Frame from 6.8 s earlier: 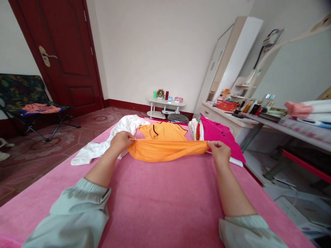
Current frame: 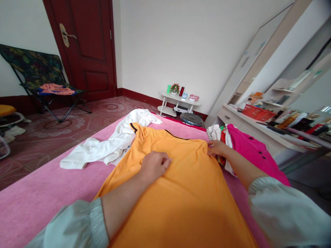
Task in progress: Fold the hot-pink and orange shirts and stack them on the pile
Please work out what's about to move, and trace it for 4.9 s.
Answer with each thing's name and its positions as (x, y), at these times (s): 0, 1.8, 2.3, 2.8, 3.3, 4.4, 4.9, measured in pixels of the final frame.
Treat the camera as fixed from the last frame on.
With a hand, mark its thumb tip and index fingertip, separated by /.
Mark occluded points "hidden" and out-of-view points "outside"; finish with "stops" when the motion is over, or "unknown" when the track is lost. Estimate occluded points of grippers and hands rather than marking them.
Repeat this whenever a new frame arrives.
orange shirt with black trim: (175, 189) (170, 187) (172, 188) (177, 189) (172, 187) (171, 197) (162, 196)
left hand: (170, 159)/(166, 165) (154, 131)/(155, 130) (168, 138)/(170, 137) (179, 148)/(181, 144) (180, 147)/(175, 139) (157, 192)/(151, 199) (133, 164)/(141, 154)
right hand: (209, 153)/(207, 151) (197, 149)/(201, 145) (196, 148)/(201, 145) (199, 141)/(200, 138) (196, 140)/(197, 138) (173, 160)/(168, 149) (173, 159)/(168, 147)

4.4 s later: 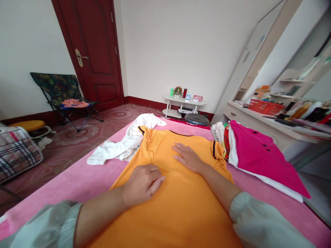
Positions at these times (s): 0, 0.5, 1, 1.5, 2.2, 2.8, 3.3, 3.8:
orange shirt with black trim: (177, 187) (169, 188) (168, 191) (167, 186) (167, 184) (176, 189) (180, 200) (178, 200)
left hand: (163, 181)/(159, 188) (142, 161)/(148, 152) (143, 163)/(147, 151) (146, 163)/(151, 156) (155, 166)/(159, 158) (157, 166)/(157, 155) unknown
right hand: (177, 157)/(172, 148) (177, 155)/(172, 146) (178, 164)/(170, 159) (173, 145)/(171, 143) (155, 142)/(156, 137) (196, 147)/(198, 142) (222, 188)/(229, 175) (225, 197)/(221, 189)

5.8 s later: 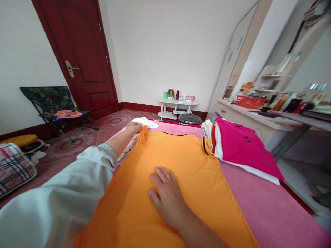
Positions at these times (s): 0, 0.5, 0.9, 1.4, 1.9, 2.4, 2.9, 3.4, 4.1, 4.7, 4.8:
orange shirt with black trim: (176, 179) (179, 189) (171, 199) (168, 200) (176, 195) (180, 192) (178, 191) (178, 183) (179, 175) (176, 174) (176, 173)
right hand: (151, 191)/(150, 177) (157, 188)/(156, 171) (167, 164)/(169, 154) (166, 142)/(168, 141) (175, 138)/(176, 135) (178, 144)/(177, 139) (179, 144)/(179, 138) (186, 141)/(184, 141) (168, 134)/(166, 135) (170, 134)/(169, 136) (170, 134)/(170, 136)

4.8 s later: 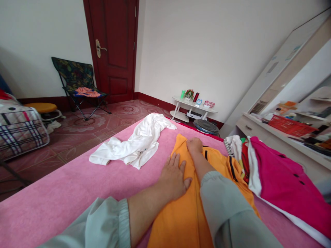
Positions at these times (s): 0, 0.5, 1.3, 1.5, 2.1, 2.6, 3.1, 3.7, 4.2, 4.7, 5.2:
orange shirt with black trim: (192, 193) (192, 193) (197, 199) (199, 204) (202, 242) outside outside (205, 229) (205, 213) (203, 220) (198, 230)
left hand: (193, 178)/(185, 162) (193, 180)/(189, 164) (196, 186)/(196, 171) (196, 187)/(196, 171) (197, 219)/(192, 190) unknown
right hand: (190, 142)/(188, 143) (189, 141)/(187, 137) (207, 152)/(210, 147) (205, 153)/(215, 148) (209, 208)/(210, 189) (212, 214)/(212, 193) (214, 215)/(213, 195) (222, 215)/(216, 198) (237, 186)/(234, 182) (215, 156)/(210, 147) outside

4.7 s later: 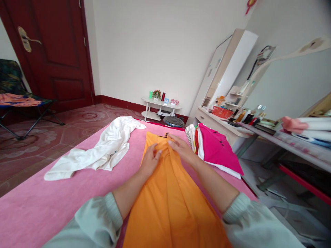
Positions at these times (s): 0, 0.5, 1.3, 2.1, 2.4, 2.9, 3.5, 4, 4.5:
orange shirt with black trim: (168, 187) (166, 196) (159, 183) (161, 176) (161, 177) (160, 177) (160, 177) (162, 178) (161, 194)
left hand: (161, 151)/(158, 144) (159, 154)/(161, 150) (151, 147)/(153, 145) (157, 151)/(157, 148) (150, 147)/(149, 138) (154, 151)/(162, 141) (159, 150)/(157, 156) (157, 153)/(158, 154) (156, 154)/(157, 153)
right hand: (170, 141)/(168, 136) (214, 224)/(216, 217) (174, 201)/(170, 199) unknown

